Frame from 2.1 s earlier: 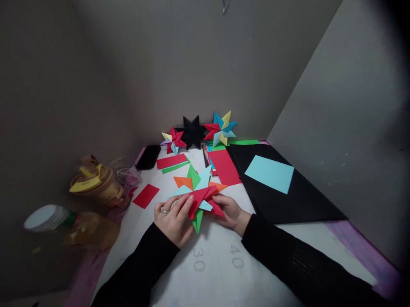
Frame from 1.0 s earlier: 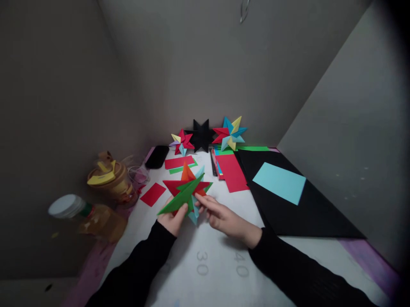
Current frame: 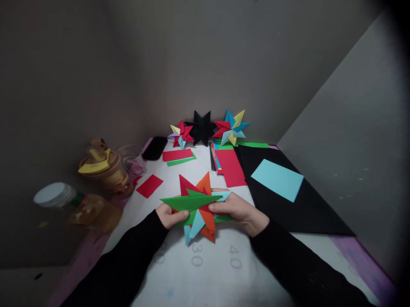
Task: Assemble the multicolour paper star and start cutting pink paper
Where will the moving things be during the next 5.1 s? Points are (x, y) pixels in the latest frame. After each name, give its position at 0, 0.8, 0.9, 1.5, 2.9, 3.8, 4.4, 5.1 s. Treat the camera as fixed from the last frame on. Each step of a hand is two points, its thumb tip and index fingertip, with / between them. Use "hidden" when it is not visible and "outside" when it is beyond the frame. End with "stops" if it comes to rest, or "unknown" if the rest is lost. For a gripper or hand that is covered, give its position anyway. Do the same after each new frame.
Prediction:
red, green, orange and light blue paper star: (197, 206) (201, 204) (198, 201) (198, 200) (193, 197) (197, 197) stops
left hand: (191, 212)/(194, 205) (185, 204)/(186, 192) (183, 198)/(182, 188) (175, 191)/(167, 177) (184, 195)/(182, 191) (189, 198)/(187, 194) stops
right hand: (208, 208)/(199, 196) (208, 209)/(202, 200) (206, 206)/(201, 197) (208, 207)/(202, 197) (214, 203)/(202, 192) (206, 200)/(200, 192) (204, 202)/(197, 195) (205, 198)/(198, 192)

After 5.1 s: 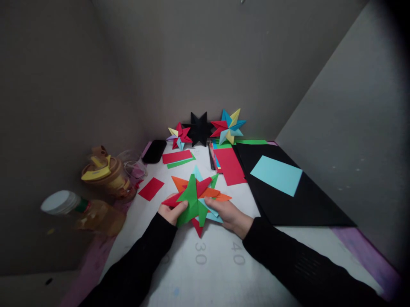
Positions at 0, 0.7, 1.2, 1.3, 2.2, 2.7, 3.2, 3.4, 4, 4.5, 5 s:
red, green, orange and light blue paper star: (197, 200) (191, 198) (195, 206) (194, 206) (187, 191) (182, 189) (187, 189) (195, 182) (185, 191) (179, 186) (191, 183)
left hand: (188, 200)/(187, 195) (186, 199)/(185, 194) (190, 206)/(189, 200) (189, 205)/(182, 197) (179, 195)/(180, 190) unknown
right hand: (205, 197)/(198, 192) (215, 186)/(209, 187) (206, 206)/(198, 200) (205, 203)/(197, 197) (236, 182)/(200, 191) (191, 215)/(187, 200) (194, 202)/(194, 200) (201, 193)/(202, 191) (203, 190)/(199, 190) (192, 226)/(181, 197) (202, 188)/(194, 184)

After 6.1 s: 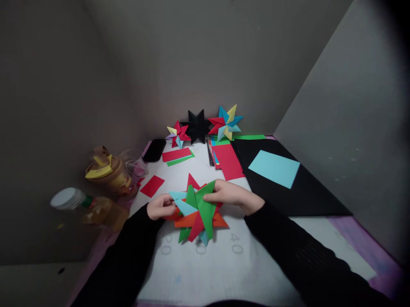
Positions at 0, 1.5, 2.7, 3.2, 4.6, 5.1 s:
red, green, orange and light blue paper star: (197, 210) (195, 196) (190, 197) (192, 195) (189, 193) (185, 191)
left hand: (176, 209)/(190, 202) (178, 201)/(183, 187) (184, 201)/(186, 192) (185, 199)/(187, 190) (185, 195)/(187, 189) (178, 192)/(182, 194)
right hand: (204, 200)/(202, 202) (204, 196)/(203, 195) (203, 191)/(205, 185) (203, 190)/(202, 188) (204, 191)/(198, 188) (194, 178)/(192, 174)

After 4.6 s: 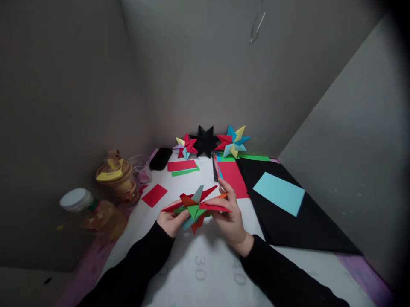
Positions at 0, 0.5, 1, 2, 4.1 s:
red, green, orange and light blue paper star: (196, 207) (191, 205) (195, 202) (192, 206) (186, 200)
left hand: (191, 209)/(192, 202) (184, 205)/(187, 207) stops
right hand: (211, 207)/(206, 204) (202, 193)/(201, 188) (204, 193)/(230, 169) (204, 205)/(201, 198) (188, 200)/(181, 201)

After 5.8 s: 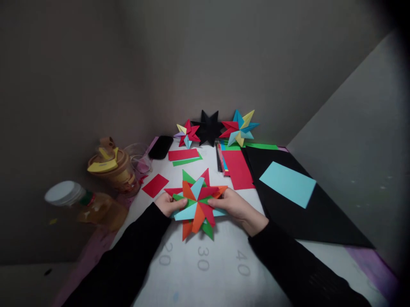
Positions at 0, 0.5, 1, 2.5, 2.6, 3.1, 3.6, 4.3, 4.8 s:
left hand: (190, 202)/(191, 203) (179, 192)/(173, 181) (194, 218)/(195, 199) (170, 205)/(177, 192) (168, 201)/(175, 193) (178, 206)/(177, 202) (192, 211)/(195, 195) (194, 212)/(196, 194) (187, 214)/(191, 194)
right hand: (206, 204)/(200, 195) (219, 193)/(222, 185) (205, 212)/(197, 199) (202, 216)/(191, 204) (201, 216)/(191, 204) (201, 216)/(191, 203) (214, 198)/(205, 189) (214, 211)/(208, 198) (202, 217)/(197, 195)

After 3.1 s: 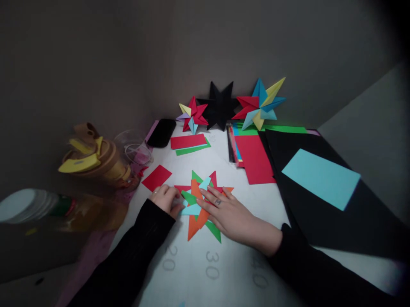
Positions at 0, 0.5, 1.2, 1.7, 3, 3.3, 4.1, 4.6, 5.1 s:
left hand: (183, 203)/(181, 199) (199, 208)/(202, 189) (200, 209)/(202, 189) (193, 211)/(197, 188) (203, 221)/(193, 177) (188, 198)/(192, 189) (188, 200)/(193, 192) (191, 203)/(198, 193) (197, 215)/(200, 209)
right hand: (209, 215)/(197, 201) (225, 198)/(215, 186) (225, 213)/(218, 196) (211, 216)/(204, 190) (206, 213)/(207, 177) (234, 189)/(226, 181) (229, 201)/(220, 194) (224, 206)/(221, 186) (213, 186)/(218, 186)

